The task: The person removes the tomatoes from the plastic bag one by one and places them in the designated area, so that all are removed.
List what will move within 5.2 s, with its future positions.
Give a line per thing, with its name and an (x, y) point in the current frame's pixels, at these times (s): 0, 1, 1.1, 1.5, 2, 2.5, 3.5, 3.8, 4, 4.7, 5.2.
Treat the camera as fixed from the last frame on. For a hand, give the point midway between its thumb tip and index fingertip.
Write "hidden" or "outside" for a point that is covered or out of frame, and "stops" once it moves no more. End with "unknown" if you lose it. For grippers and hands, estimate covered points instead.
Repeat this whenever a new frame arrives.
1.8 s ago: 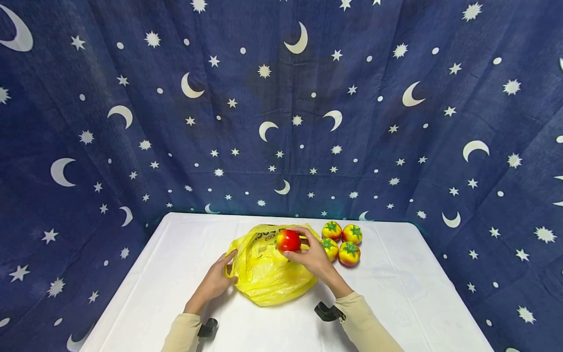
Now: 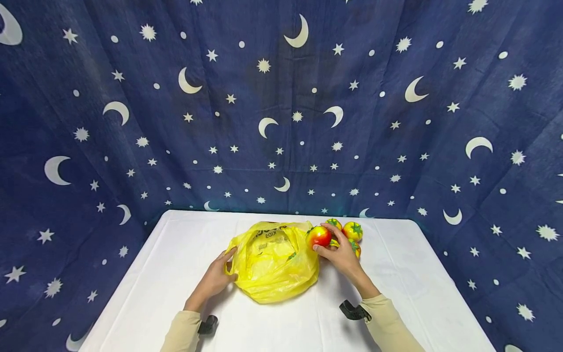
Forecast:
red-yellow tomato: (319, 239) (333, 235) (334, 235) (344, 236) (352, 236) (362, 234) (373, 236) stops
right hand: (320, 237) (338, 235) (340, 236) (348, 235) (357, 235) (366, 234) (378, 236) (382, 238) stops

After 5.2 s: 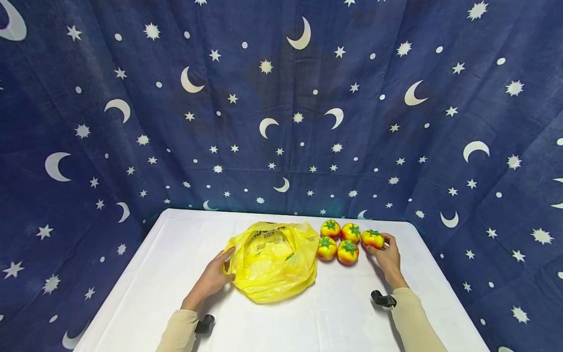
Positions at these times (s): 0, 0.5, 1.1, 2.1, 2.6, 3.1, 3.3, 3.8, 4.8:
right hand: (379, 243) (379, 245) (378, 244) (374, 219) (361, 219) (334, 227) (324, 229) (300, 236) (282, 248)

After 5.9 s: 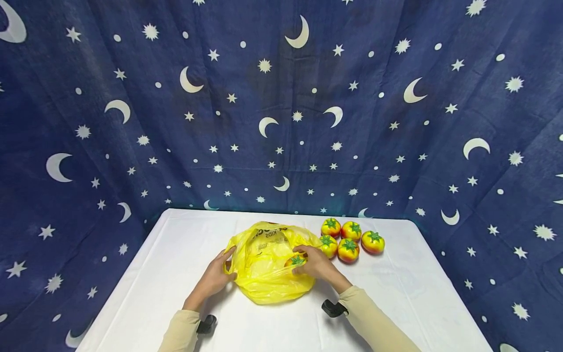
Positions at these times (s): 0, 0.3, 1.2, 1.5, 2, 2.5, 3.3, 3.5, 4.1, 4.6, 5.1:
red-yellow tomato: (296, 263) (295, 264) (291, 268) (290, 265) (288, 255) (289, 250) (296, 245) (300, 245) (315, 245) (329, 246) (344, 247)
right hand: (294, 264) (294, 264) (287, 270) (288, 266) (286, 254) (287, 246) (295, 243) (299, 241) (315, 243) (329, 244) (345, 243)

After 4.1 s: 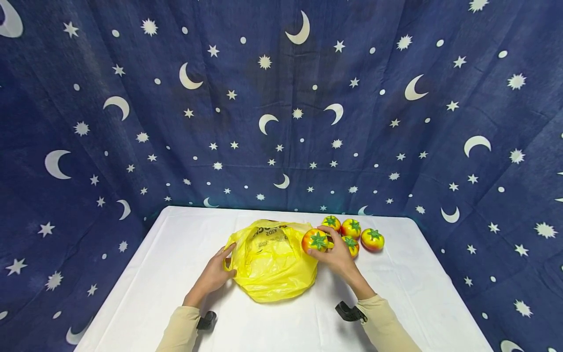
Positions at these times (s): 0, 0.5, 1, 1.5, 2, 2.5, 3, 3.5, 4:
red-yellow tomato: (315, 242) (329, 244) (344, 245) (353, 250) (363, 255) (373, 254) (374, 255) (371, 254) (369, 255)
right hand: (315, 241) (329, 242) (345, 241) (356, 246) (366, 251) (376, 251) stops

